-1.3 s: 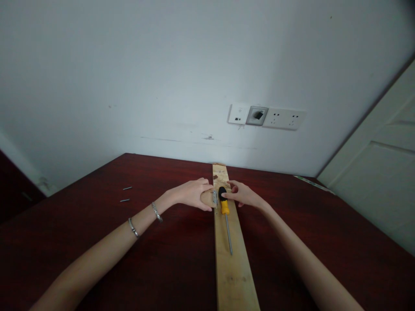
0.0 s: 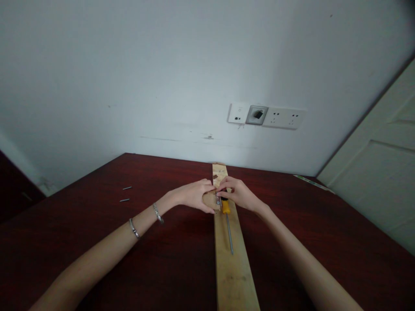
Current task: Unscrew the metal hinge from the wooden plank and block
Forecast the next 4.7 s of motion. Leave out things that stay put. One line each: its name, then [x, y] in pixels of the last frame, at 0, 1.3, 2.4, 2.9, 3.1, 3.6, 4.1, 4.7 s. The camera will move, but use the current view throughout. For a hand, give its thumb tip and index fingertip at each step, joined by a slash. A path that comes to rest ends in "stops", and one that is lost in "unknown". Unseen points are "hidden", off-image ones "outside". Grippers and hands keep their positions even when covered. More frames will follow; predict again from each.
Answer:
small wooden block: [209, 200] [210, 198] [208, 209] [204, 210] stops
metal hinge: [219, 201] [220, 196] [217, 211] stops
silver screw: hidden hidden hidden hidden [218, 185] [217, 186] [174, 163] [113, 182]
left hand: [214, 216]/[219, 194] [214, 214]/[220, 190] [210, 223]/[216, 203] [212, 209]/[216, 195] [217, 193]/[218, 188] [218, 189]/[218, 188] [174, 167]/[175, 168] [114, 184]/[105, 186]
right hand: [218, 194]/[216, 194] [220, 187]/[219, 188] [224, 182]/[222, 183] [223, 182]/[222, 183] [219, 185]/[218, 185] [218, 185]/[216, 184] [226, 180]/[223, 176] [226, 179]/[223, 177]

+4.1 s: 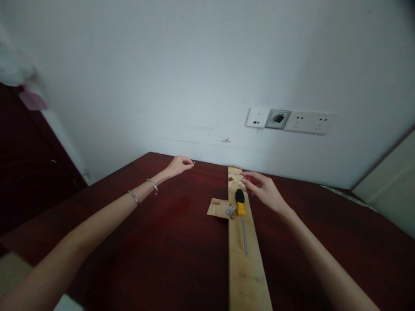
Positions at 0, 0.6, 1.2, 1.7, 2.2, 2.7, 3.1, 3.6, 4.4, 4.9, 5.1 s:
yellow and black screwdriver: [242, 215] [242, 215] [242, 215] [242, 215] [241, 214] [246, 206] [257, 180] [248, 182] [245, 184] stops
silver screw: [194, 162] [141, 175] [141, 177] [144, 176] [148, 175] stops
left hand: [193, 166]/[193, 167] [141, 177]/[135, 178] [142, 178]/[136, 179] [186, 167]/[188, 161] [216, 225]/[225, 201] [218, 221]/[223, 203] [220, 218]/[222, 200] [221, 219]/[224, 202] [222, 221]/[225, 205] stops
right hand: [242, 180]/[239, 177] [243, 180]/[239, 178] [247, 177]/[243, 177] [241, 192]/[241, 187] [234, 197]/[238, 186] [243, 186]/[243, 177] [267, 167]/[279, 148] [257, 172]/[267, 149] [252, 174]/[262, 151] stops

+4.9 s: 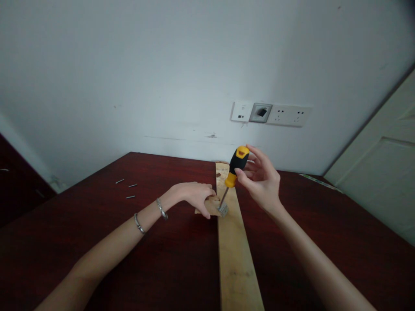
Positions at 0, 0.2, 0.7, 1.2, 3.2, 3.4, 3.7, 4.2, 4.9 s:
yellow and black screwdriver: [230, 182] [230, 182] [232, 183] [235, 182] [230, 185] [231, 185] [232, 184] [237, 178] [234, 207]
small wooden block: [210, 206] [210, 207] [211, 207] [213, 207] [213, 208] [213, 208] [213, 208] [212, 207] [210, 192]
metal hinge: [223, 211] [224, 211] [224, 209] [225, 208] [224, 208] [224, 209] [224, 208] [224, 208] [217, 193]
left hand: [210, 221]/[212, 203] [211, 221]/[211, 203] [211, 222]/[212, 204] [212, 221]/[213, 204] [213, 221]/[213, 205] [214, 221]/[212, 205] [213, 221]/[212, 204] [212, 221]/[216, 202] [206, 206]/[213, 185]
right hand: [237, 171]/[245, 146] [238, 169]/[245, 143] [236, 168]/[240, 147] [238, 169]/[246, 141] [230, 175]/[239, 143] unknown

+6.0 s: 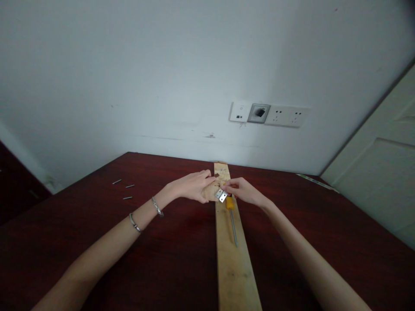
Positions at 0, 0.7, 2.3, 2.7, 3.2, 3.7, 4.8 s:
small wooden block: [211, 192] [209, 193] [87, 211] stops
metal hinge: [221, 195] [223, 190] [215, 196] [225, 202] [227, 199] [225, 201] [159, 212]
silver screw: hidden [216, 196] [208, 200] [218, 207] [221, 200] [217, 200] [143, 169]
left hand: [207, 202]/[215, 185] [205, 202]/[215, 183] [117, 203]/[123, 188] [215, 209]/[218, 189] [223, 204]/[223, 188] [221, 204]/[221, 197] [146, 168]/[147, 169]
right hand: [221, 188]/[224, 195] [223, 180]/[226, 189] [214, 184]/[217, 192] [224, 188]/[226, 199] [226, 186]/[229, 197] [223, 188]/[226, 198] [160, 200]/[163, 207]

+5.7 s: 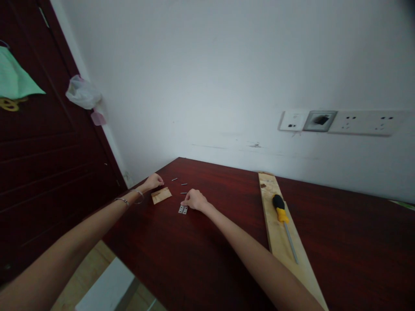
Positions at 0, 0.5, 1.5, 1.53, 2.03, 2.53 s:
yellow and black screwdriver: [283, 221] [283, 221] [282, 220] [281, 220] [328, 221] [336, 222]
long wooden plank: [287, 243] [287, 243] [287, 243] [287, 243] [286, 233] [277, 225]
left hand: [164, 185]/[162, 186] [165, 184]/[162, 185] [237, 186]/[243, 184] [241, 189]/[248, 186] [272, 219]/[301, 234] [256, 210]/[283, 219]
right hand: [181, 205]/[184, 204] [182, 206]/[184, 205] [272, 202]/[277, 201] [272, 202]/[277, 201] [314, 196]/[313, 196] [321, 196]/[321, 195]

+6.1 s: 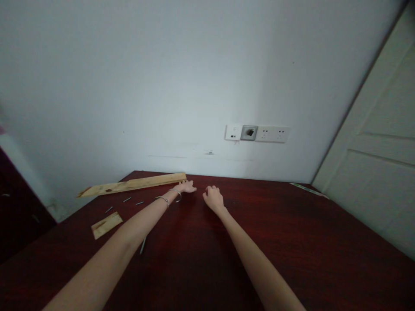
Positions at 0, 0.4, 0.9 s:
left hand: [197, 189]/[194, 183] [203, 195]/[197, 188] [202, 195]/[197, 189]
right hand: [205, 193]/[206, 192] [225, 202]/[226, 199] [225, 203]/[226, 200]

